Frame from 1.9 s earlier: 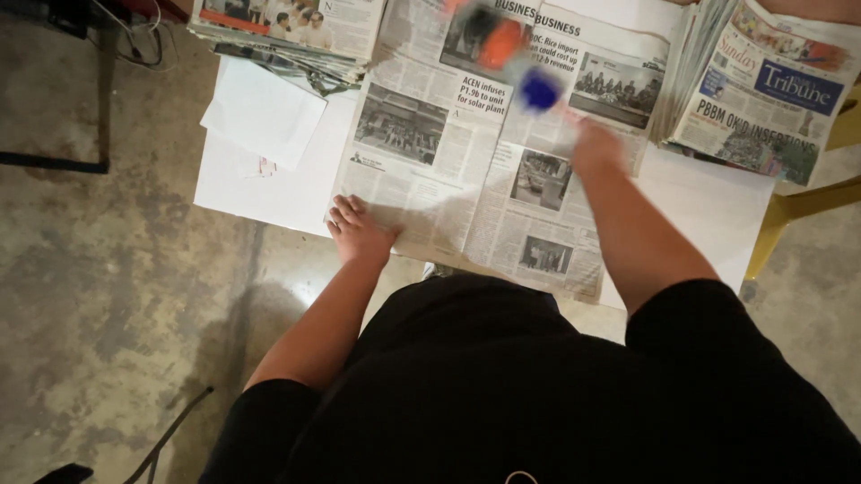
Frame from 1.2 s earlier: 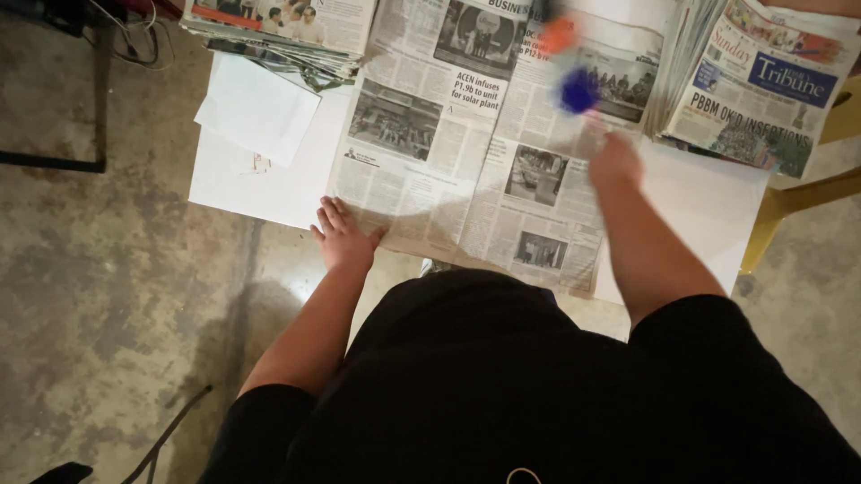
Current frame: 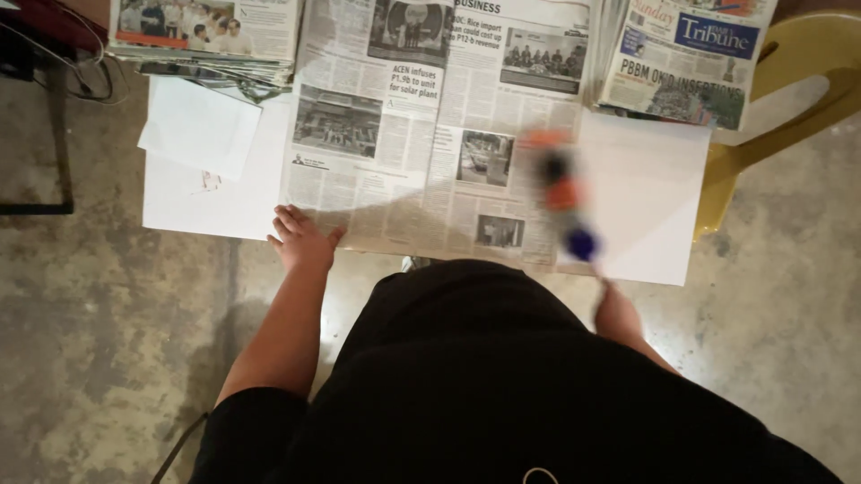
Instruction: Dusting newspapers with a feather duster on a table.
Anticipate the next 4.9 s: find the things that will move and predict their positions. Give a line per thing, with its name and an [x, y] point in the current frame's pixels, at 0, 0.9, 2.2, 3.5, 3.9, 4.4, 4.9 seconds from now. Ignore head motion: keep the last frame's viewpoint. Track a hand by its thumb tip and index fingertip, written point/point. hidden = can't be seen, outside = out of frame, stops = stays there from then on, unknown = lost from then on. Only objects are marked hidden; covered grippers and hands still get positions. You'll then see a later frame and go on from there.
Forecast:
multicolored feather duster: [568, 212] [614, 218] [613, 215] [661, 173] [605, 176] [559, 183] [574, 176]
left hand: [342, 229]/[286, 206] [490, 270]/[497, 231] [510, 252]/[523, 240] [479, 200]/[474, 197] [386, 170]/[383, 172] [313, 204]/[306, 196] [321, 228]/[321, 235]
right hand: [606, 295]/[605, 284] [656, 307]/[659, 304] [660, 307]/[663, 307] [672, 278]/[673, 278] [626, 280]/[627, 278] [584, 273]/[583, 267] [597, 271]/[598, 268]

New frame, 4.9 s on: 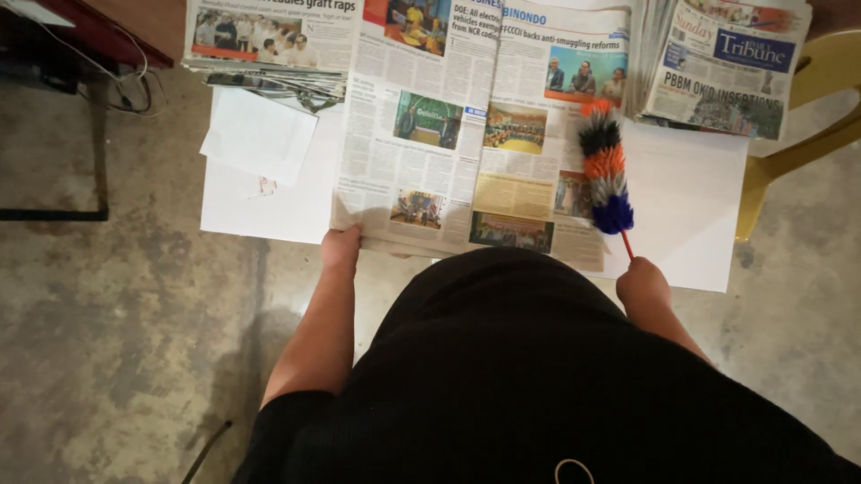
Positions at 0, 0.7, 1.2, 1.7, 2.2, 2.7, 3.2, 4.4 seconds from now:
multicolored feather duster: [608, 181] [505, 149] [433, 142] [411, 212] [419, 128] [510, 33] [617, 100] [669, 254]
Manila Standard newspaper with 'ICI: Hearings' headline: [482, 124] [480, 136] [487, 136] [486, 139] [482, 137] [485, 134] [486, 139] [469, 140]
left hand: [358, 227]/[357, 234] [431, 238]/[436, 209] [428, 231]/[411, 185] [411, 259]/[399, 226] [408, 263]/[397, 217] [392, 293]/[389, 244] [383, 292]/[386, 245] [388, 274]/[372, 239]
right hand: [632, 274]/[632, 272] [573, 217]/[575, 212] [499, 220]/[491, 198] [517, 202]/[494, 198] [517, 189]/[516, 188] [545, 126]/[544, 114] [607, 200]/[618, 182] [692, 355]/[688, 351]

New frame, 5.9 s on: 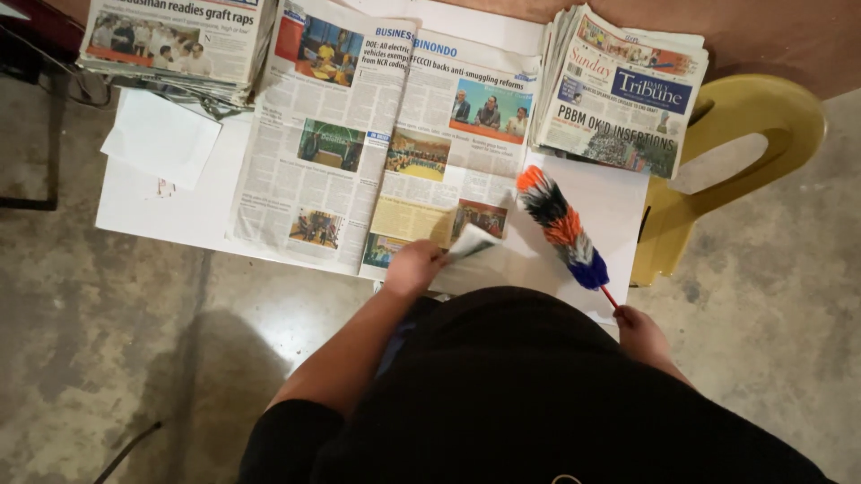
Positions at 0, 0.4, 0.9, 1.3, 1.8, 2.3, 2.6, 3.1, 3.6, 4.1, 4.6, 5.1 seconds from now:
multicolored feather duster: [572, 242] [573, 236] [572, 225] [551, 224] [479, 203] [480, 190] [488, 181] [386, 147] [332, 128] [303, 234] [298, 119] [503, 84]
Manila Standard newspaper with 'ICI: Hearings' headline: [387, 152] [394, 156] [388, 148] [378, 151] [369, 146] [369, 145] [374, 144] [376, 148] [372, 148] [380, 148] stops
left hand: [448, 261]/[437, 260] [452, 264]/[433, 257] [429, 238]/[420, 245] [374, 216]/[371, 217] [278, 182]/[275, 188] [236, 213]/[229, 218] [233, 227]/[229, 229] [229, 233]/[227, 238] [221, 237]/[215, 239] [222, 243]/[223, 246] [225, 232]/[222, 237] [230, 229]/[223, 236]
right hand: [618, 316]/[616, 314] [616, 310]/[614, 306] [611, 305]/[610, 302] [580, 309]/[581, 303] [511, 292]/[513, 285] [506, 280]/[509, 270] [507, 275]/[511, 271] [442, 235]/[437, 221] [429, 156]/[415, 150] [401, 203]/[384, 202] [385, 190]/[381, 191] [515, 179]/[520, 173]

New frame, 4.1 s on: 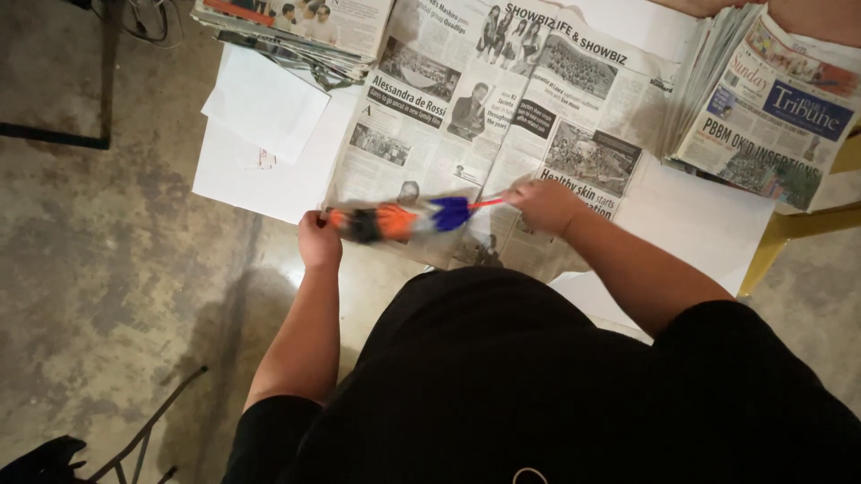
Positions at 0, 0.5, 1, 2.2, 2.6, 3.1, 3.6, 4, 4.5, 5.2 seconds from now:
multicolored feather duster: [414, 219] [437, 98] [668, 90] [686, 303] [697, 323] [818, 272] [708, 218] [641, 207] [607, 206] [512, 189]
Manila Standard newspaper with 'ICI: Hearings' headline: [506, 137] [499, 134] [497, 136] [518, 137] [522, 147] [505, 152] [441, 115] [445, 115] [457, 118] [496, 122]
left hand: [327, 216]/[325, 218] [327, 202]/[321, 206] [330, 199]/[319, 204] [520, 279]/[537, 254] [545, 285]/[550, 277] [507, 247]/[482, 250] [378, 195]/[375, 189] [358, 205]/[354, 205] [380, 175]/[339, 157] [379, 185]/[358, 157]
right hand: [526, 204]/[504, 198] [517, 190]/[508, 188] [649, 194]/[652, 188] [672, 399]/[670, 392] [688, 421]/[690, 418] [751, 381]/[749, 378] [689, 333]/[686, 328] [644, 317]/[640, 315] [621, 311]/[618, 310] [584, 273]/[581, 266]

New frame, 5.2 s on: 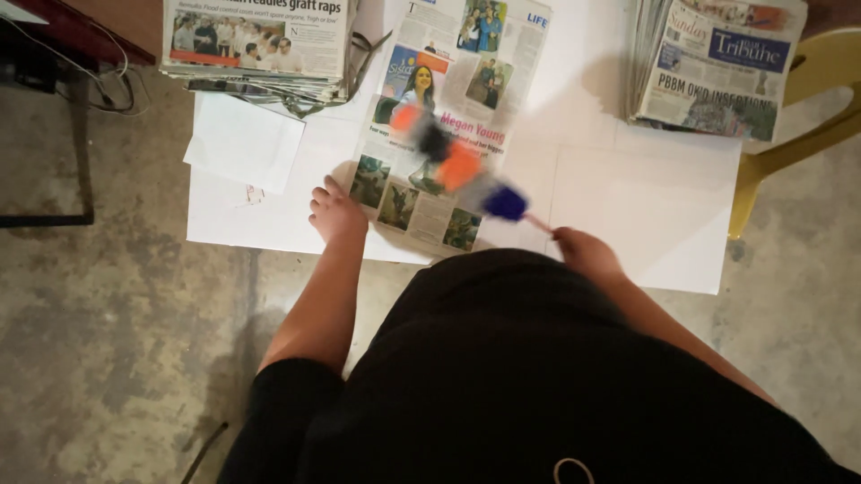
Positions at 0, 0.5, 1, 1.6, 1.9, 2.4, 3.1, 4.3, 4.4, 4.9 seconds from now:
multicolored feather duster: [471, 175] [432, 194] [431, 204] [468, 189] [603, 90] [616, 95] stops
Manila Standard newspaper with 'ICI: Hearings' headline: [448, 124] [449, 123] [449, 125] [450, 122] [449, 120] [454, 124] [458, 113] [499, 149] [498, 126] [628, 133]
left hand: [350, 203]/[324, 181] [405, 269]/[424, 241] [417, 267]/[428, 237] [461, 252]/[481, 236] [467, 262]/[480, 234] [464, 242]/[472, 233] [431, 138]/[444, 105] [536, 155]/[565, 141] [578, 162]/[616, 146] [577, 193]/[578, 194]
right hand: [560, 243]/[556, 238] [532, 185]/[520, 181] [536, 205]/[519, 197] [560, 218]/[548, 212] [612, 194]/[617, 188] [521, 154]/[516, 164] [534, 126]/[541, 125] [546, 190]/[550, 148] [549, 179]/[545, 174] [678, 162]/[666, 150]

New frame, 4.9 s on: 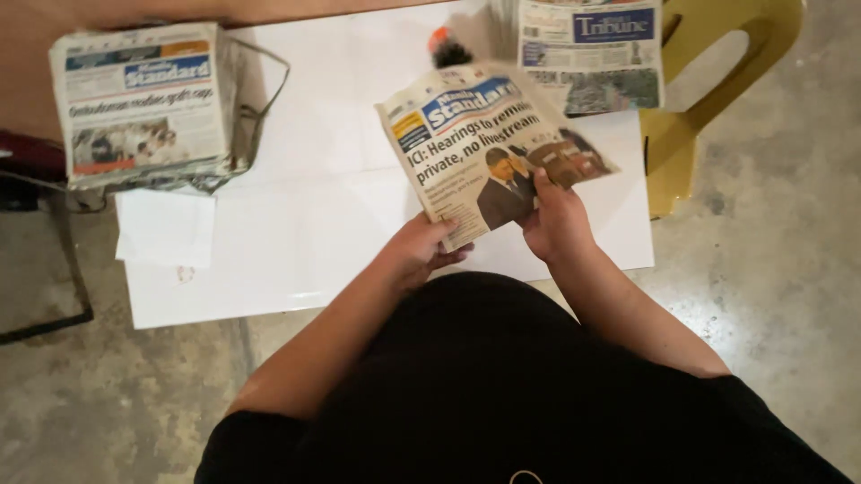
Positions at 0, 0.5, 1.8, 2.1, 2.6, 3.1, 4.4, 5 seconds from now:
multicolored feather duster: [452, 60] [452, 60] [479, 95] [489, 92] stops
Manila Standard newspaper with 'ICI: Hearings' headline: [491, 151] [657, 34] [609, 30] stops
Manila Standard newspaper with 'Ombudsman' headline: [143, 105] [143, 105] [143, 105] [153, 93] [166, 96] [135, 87] [391, 213] [394, 219]
left hand: [455, 219]/[464, 217] [562, 73]/[542, 71] [248, 200]/[228, 194] [129, 138]/[86, 141] [121, 151]/[105, 149] [130, 154]/[114, 136] [346, 270]/[333, 259] [325, 209]/[300, 186]
right hand: [541, 170]/[532, 158] [662, 80]/[633, 88] [471, 169]/[484, 141] [346, 181]/[348, 158] [277, 159]/[282, 144] [293, 123]/[303, 126] [466, 246]/[476, 248] [472, 252]/[480, 254]

